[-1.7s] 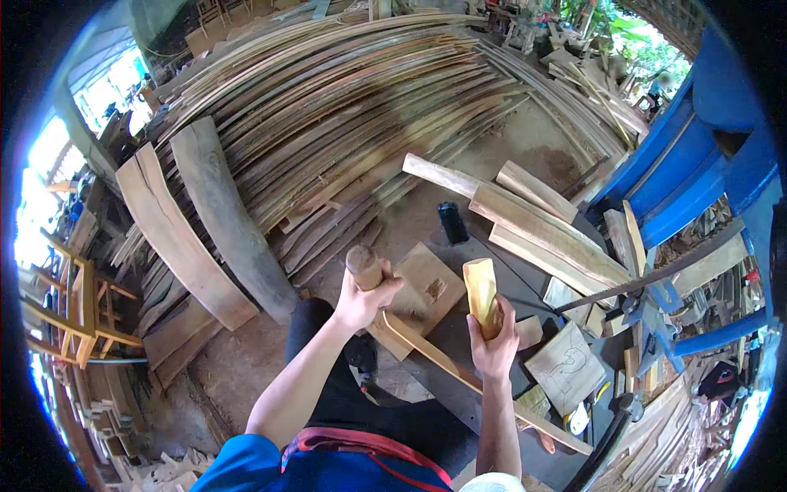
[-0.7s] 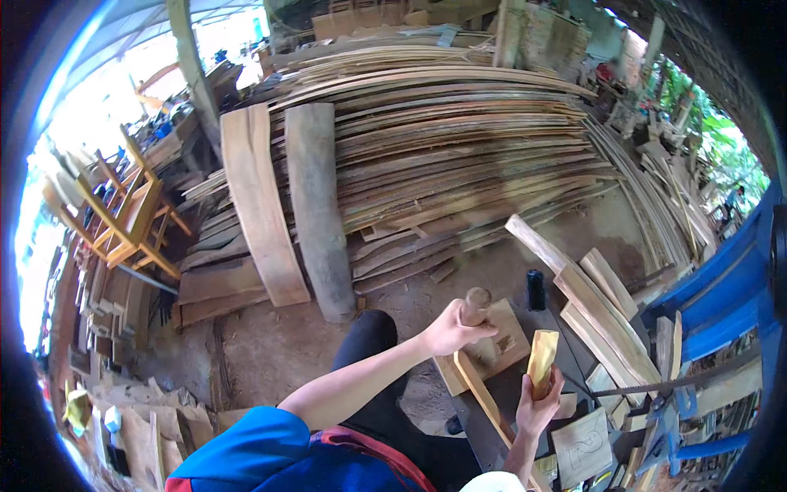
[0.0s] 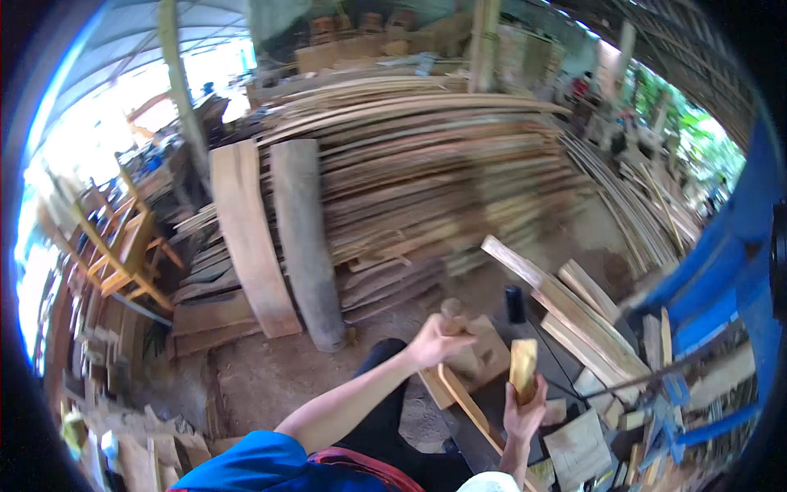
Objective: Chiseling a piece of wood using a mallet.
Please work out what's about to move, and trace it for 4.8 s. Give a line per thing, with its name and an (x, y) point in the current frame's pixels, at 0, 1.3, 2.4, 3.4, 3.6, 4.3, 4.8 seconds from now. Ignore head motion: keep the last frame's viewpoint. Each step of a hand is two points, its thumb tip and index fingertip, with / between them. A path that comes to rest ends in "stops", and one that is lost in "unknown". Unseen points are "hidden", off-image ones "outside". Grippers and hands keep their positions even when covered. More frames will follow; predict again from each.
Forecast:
wooden-handled chisel: (450, 328) (447, 324) (424, 317) (471, 336) (469, 340) (453, 326) (452, 325)
left hand: (476, 340)/(467, 342) (472, 337)/(454, 338) (449, 322)/(434, 326) (494, 351)/(489, 352) (491, 352)/(479, 356) (475, 342)/(463, 342) (475, 342)/(461, 342)

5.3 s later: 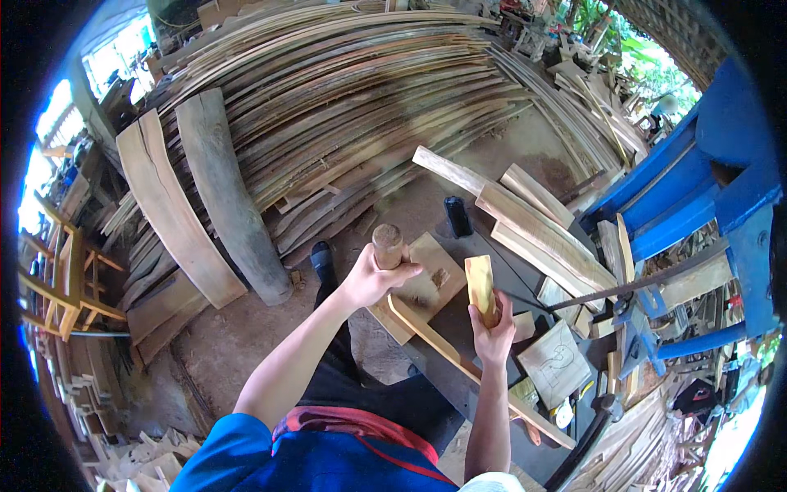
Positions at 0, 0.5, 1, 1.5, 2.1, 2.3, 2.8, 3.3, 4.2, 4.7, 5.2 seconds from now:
wooden-handled chisel: (387, 257) (355, 237) (385, 227) (397, 245) (386, 251) (396, 248) (406, 255) (350, 234) (379, 233) (399, 248) (412, 243)
yellow wooden block mallet: (482, 290) (481, 285) (478, 288) (473, 286) (477, 288) (487, 269) (487, 229) (475, 278) (462, 279) (464, 279) (523, 206)
left hand: (419, 270)/(405, 270) (376, 233)/(357, 242) (412, 233)/(385, 237) (421, 256)/(408, 263) (415, 264)/(402, 256) (424, 259)/(411, 253) (433, 267)/(416, 270) (370, 228)/(352, 240) (405, 236)/(383, 245) (421, 264)/(417, 266) (435, 259)/(416, 265)
right hand: (474, 306)/(496, 290) (473, 301)/(495, 286) (471, 304)/(491, 287) (465, 304)/(488, 288) (470, 308)/(491, 291) (482, 290)/(506, 268) (487, 272)/(523, 217) (463, 295)/(491, 277) (452, 299)/(479, 280) (453, 299)/(479, 280) (525, 246)/(565, 190)

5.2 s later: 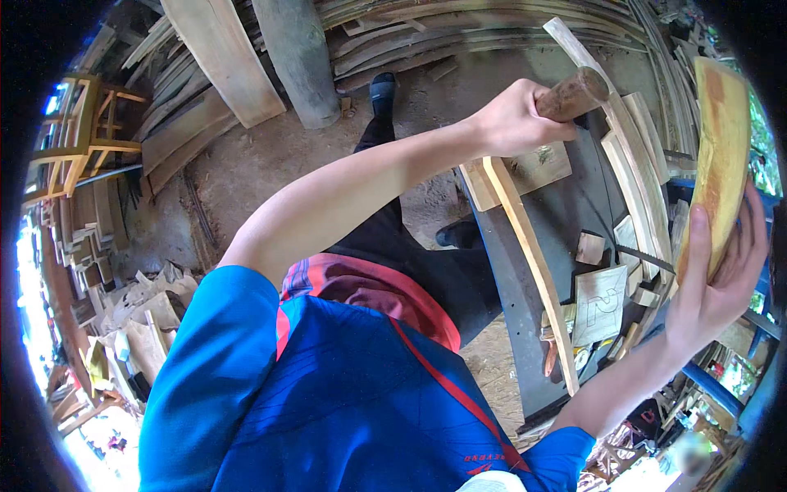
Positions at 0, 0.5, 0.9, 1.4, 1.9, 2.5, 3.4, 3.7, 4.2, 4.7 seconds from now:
wooden-handled chisel: (551, 107) (552, 108) (552, 116) (558, 127) (550, 118) (556, 113) (534, 121) stops
yellow wooden block mallet: (718, 166) (698, 129) (691, 134) (695, 140) (667, 137) (757, 208) (659, 147) (641, 148) (626, 153) (668, 153)
left hand: (570, 139)/(546, 133) (568, 141)/(543, 135) (568, 140)/(540, 137) (572, 150)/(548, 145) (562, 148)/(540, 143) (572, 145)/(554, 144) (553, 147)/(536, 140) (551, 149)/(535, 141) (546, 147)/(528, 143) (554, 150)/(535, 143)
right hand: (708, 203)/(750, 188) (689, 183)/(724, 158) (684, 190)/(721, 157) (686, 190)/(721, 157) (668, 189)/(702, 150) (708, 188)/(743, 163) (640, 192)/(691, 159) (624, 193)/(671, 161) (604, 197)/(655, 162) (650, 219)/(713, 163)

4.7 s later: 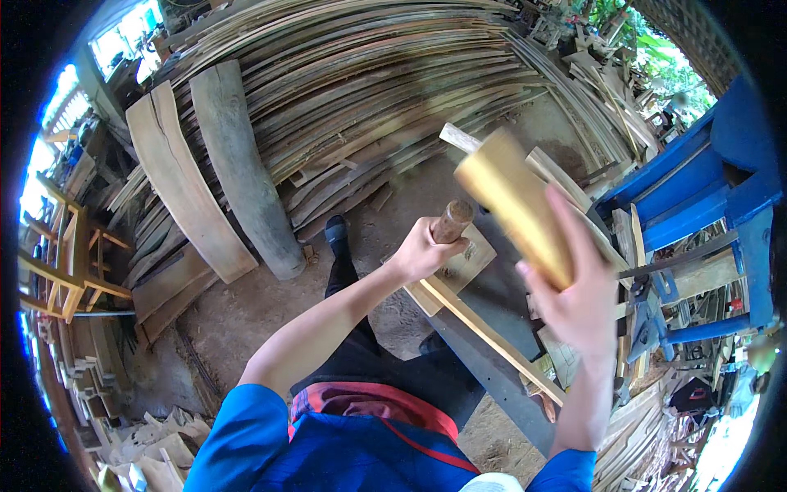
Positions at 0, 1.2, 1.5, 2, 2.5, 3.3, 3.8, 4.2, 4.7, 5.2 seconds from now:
yellow wooden block mallet: (520, 209) (580, 156) (628, 134) (513, 182) (486, 205) (534, 194) (517, 228) (519, 224) (572, 208) (607, 167)
right hand: (533, 262)/(556, 189) (568, 225)/(597, 178) (583, 205)/(604, 172) (538, 244)/(550, 190) (524, 242)/(528, 207) (522, 255)/(555, 212) (504, 271)/(535, 237) (508, 266)/(538, 229) (563, 256)/(597, 220) (588, 228)/(612, 195)

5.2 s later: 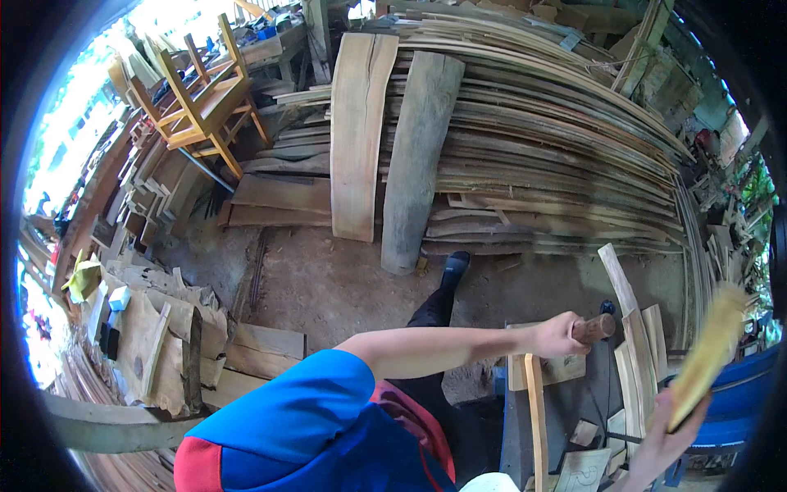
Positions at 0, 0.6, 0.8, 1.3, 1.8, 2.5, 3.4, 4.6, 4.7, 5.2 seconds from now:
yellow wooden block mallet: (706, 357) (621, 355) (718, 377) (616, 343) (652, 333) (620, 338) (636, 335) (658, 342) (675, 402) (608, 384)
right hand: (672, 393)/(696, 378) (609, 392)/(631, 373) (687, 403)/(694, 385) (617, 385)/(641, 362) (633, 375)/(646, 361) (619, 378)/(637, 362) (629, 381)/(647, 360) (654, 387)/(656, 377) (668, 404)/(673, 381) (602, 404)/(593, 394)

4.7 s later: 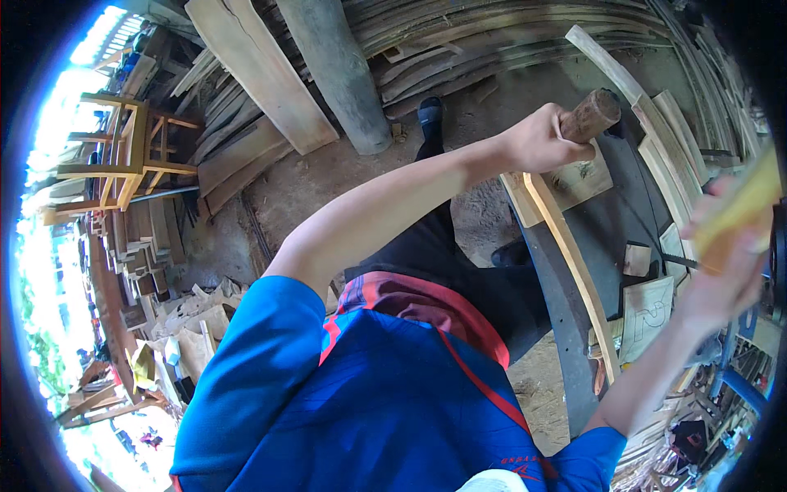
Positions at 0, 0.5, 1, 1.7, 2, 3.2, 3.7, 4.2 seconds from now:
wooden-handled chisel: (572, 128) (550, 126) (442, 212) (424, 215) (411, 207) (435, 184) (440, 201) (447, 211)
yellow wooden block mallet: (740, 212) (640, 186) (596, 197) (582, 192) (582, 195) (574, 193) (572, 194) (561, 196)
long curved wooden strip: (582, 273) (582, 273) (574, 277) (562, 273) stops
left hand: (589, 157)/(560, 152) (572, 153)/(558, 152) (471, 218)/(449, 216) (426, 213)/(435, 208) (418, 184)/(444, 182) (459, 189)/(447, 191) (458, 202)/(442, 202) (463, 209)/(450, 216)
right hand: (733, 216)/(726, 177) (641, 216)/(626, 203) (585, 223)/(615, 218) (571, 216)/(605, 211) (571, 217)/(605, 212) (566, 218)/(599, 209) (564, 219)/(598, 209) (554, 220)/(588, 207)

